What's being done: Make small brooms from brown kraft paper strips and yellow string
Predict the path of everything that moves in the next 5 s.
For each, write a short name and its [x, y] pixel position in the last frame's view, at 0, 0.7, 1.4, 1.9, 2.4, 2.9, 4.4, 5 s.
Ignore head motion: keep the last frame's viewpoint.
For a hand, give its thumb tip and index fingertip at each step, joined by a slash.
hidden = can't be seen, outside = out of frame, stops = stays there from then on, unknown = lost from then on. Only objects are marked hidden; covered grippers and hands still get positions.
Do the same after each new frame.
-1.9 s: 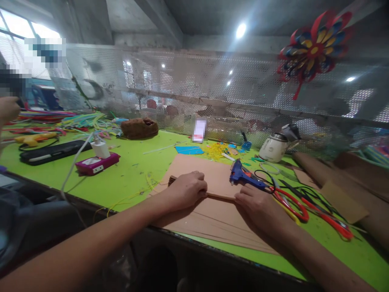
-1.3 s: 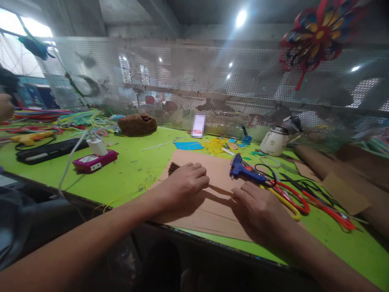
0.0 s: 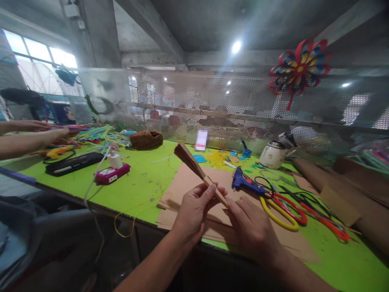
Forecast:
brown kraft paper broom: [206, 179] [212, 182] [217, 185] [212, 185] [209, 183] [209, 182] [204, 177] [204, 174]
left hand: [217, 186]/[218, 187] [219, 183]/[219, 185] [225, 187]/[225, 189] [220, 186]/[218, 187] [212, 182]/[213, 181] [209, 177]/[210, 181] [207, 171]/[210, 178] [204, 165]/[209, 172]
right hand: [229, 213]/[222, 200] [230, 207]/[226, 211] [228, 212]/[234, 223] [224, 214]/[230, 227] [223, 208]/[232, 223] [227, 205]/[231, 220] [218, 196]/[211, 201] [217, 208]/[216, 198]

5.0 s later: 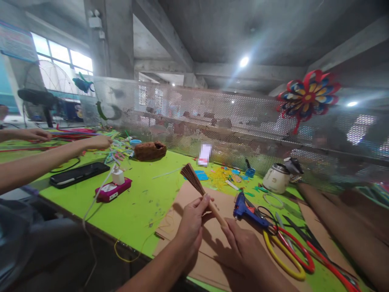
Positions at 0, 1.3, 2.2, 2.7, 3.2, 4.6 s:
brown kraft paper broom: [208, 202] [212, 198] [211, 196] [212, 195] [210, 196] [220, 203]
left hand: [211, 195]/[214, 202] [213, 200]/[215, 197] [219, 206]/[221, 205] [219, 204]/[220, 205] [216, 202]/[219, 201] [228, 204]/[224, 205]
right hand: [221, 242]/[219, 229] [244, 226]/[236, 220] [227, 234]/[231, 256] [224, 234]/[225, 251] [224, 235]/[219, 241] [232, 222]/[232, 231]

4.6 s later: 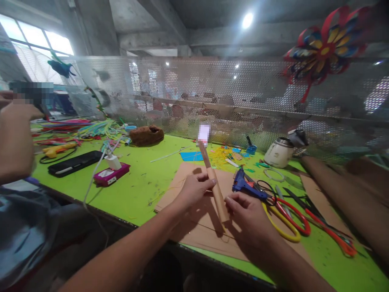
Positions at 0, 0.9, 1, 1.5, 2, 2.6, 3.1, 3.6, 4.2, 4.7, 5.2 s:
blue hot glue gun: [244, 184] [240, 183] [240, 183] [254, 177] [251, 182] [250, 182] [250, 183] [251, 183] [250, 184] [251, 182] [250, 185]
left hand: [221, 182]/[218, 182] [211, 178]/[211, 178] [211, 178]/[211, 178] [212, 181]/[212, 181] [216, 186]/[218, 186] [218, 187]/[214, 190] [216, 188]/[216, 191] [216, 188]/[216, 191] [215, 189]/[211, 193] [216, 191]/[213, 193] [217, 189]/[216, 191]
right hand: [226, 198]/[227, 206] [251, 193]/[245, 188] [251, 193]/[245, 188] [251, 183]/[245, 188] [251, 187]/[248, 199] [249, 188]/[250, 202] [249, 189]/[253, 205] [250, 190]/[253, 204] [249, 193]/[255, 207] [249, 188]/[253, 204] [250, 192]/[255, 207]

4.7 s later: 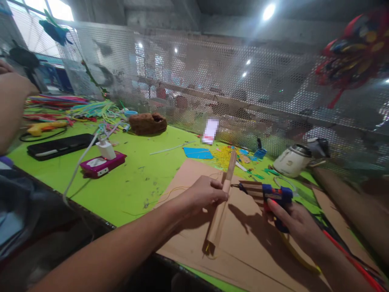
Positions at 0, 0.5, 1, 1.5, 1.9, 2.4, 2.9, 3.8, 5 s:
brown kraft paper broom: [224, 195] [223, 194] [224, 192] [224, 191] [225, 192] [221, 191] [222, 192] [221, 190] [220, 186]
blue hot glue gun: [270, 194] [270, 198] [272, 193] [270, 195] [270, 193] [269, 198] [268, 196] [270, 200] [265, 202]
left hand: [227, 201]/[224, 202] [230, 199]/[227, 200] [228, 198]/[223, 198] [228, 198]/[226, 198] [229, 199]/[227, 200] [228, 193]/[224, 192] [229, 193]/[219, 193] [228, 192]/[220, 192] [227, 187]/[222, 186]
right hand: [268, 202]/[268, 219] [270, 206]/[271, 224] [271, 202]/[270, 218] [269, 203]/[270, 220] [268, 200]/[269, 218] [269, 208]/[269, 222] [267, 207]/[269, 219] [270, 210]/[272, 225] [267, 214]/[269, 225]

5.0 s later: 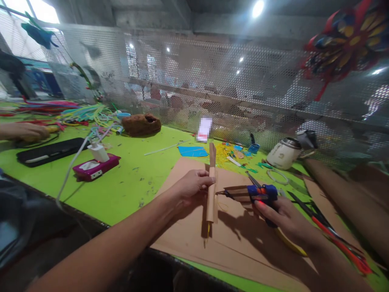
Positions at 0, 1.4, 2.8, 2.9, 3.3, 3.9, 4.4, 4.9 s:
blue hot glue gun: [255, 194] [259, 200] [257, 191] [257, 193] [257, 199] [257, 207] [260, 208] [265, 205]
right hand: [256, 205]/[259, 216] [260, 212]/[250, 212] [255, 201]/[258, 213] [256, 203]/[258, 214] [257, 213]/[256, 219] [259, 223]/[251, 221] [259, 224]/[260, 228] [262, 222]/[256, 217]

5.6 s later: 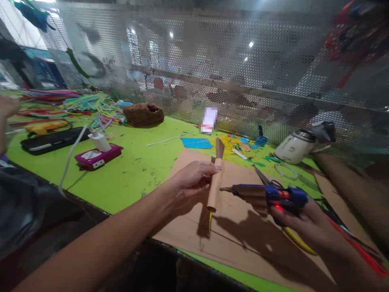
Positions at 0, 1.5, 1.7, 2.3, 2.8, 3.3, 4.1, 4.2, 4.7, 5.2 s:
brown kraft paper broom: [216, 174] [218, 173] [220, 174] [225, 178] [224, 178] [221, 175] [224, 176] [223, 176] [218, 171] [211, 164]
blue hot glue gun: [276, 195] [274, 197] [276, 191] [281, 182] [283, 181] [284, 189] [283, 183] [281, 186] [275, 195] [273, 210]
left hand: [223, 172]/[224, 171] [228, 170]/[224, 172] [229, 174]/[227, 175] [233, 178]/[232, 179] [233, 176]/[233, 177] [229, 171]/[234, 168] [231, 174]/[234, 173] [230, 173]/[231, 172] [225, 168]/[225, 168] [216, 163]/[215, 162]
right hand: [269, 213]/[259, 205] [268, 214]/[266, 214] [269, 206]/[264, 205] [274, 195]/[271, 200] [275, 191]/[272, 199] [272, 201]/[267, 195] [273, 194]/[268, 198] [271, 198]/[264, 198] [267, 211]/[262, 203] [274, 221]/[263, 202]

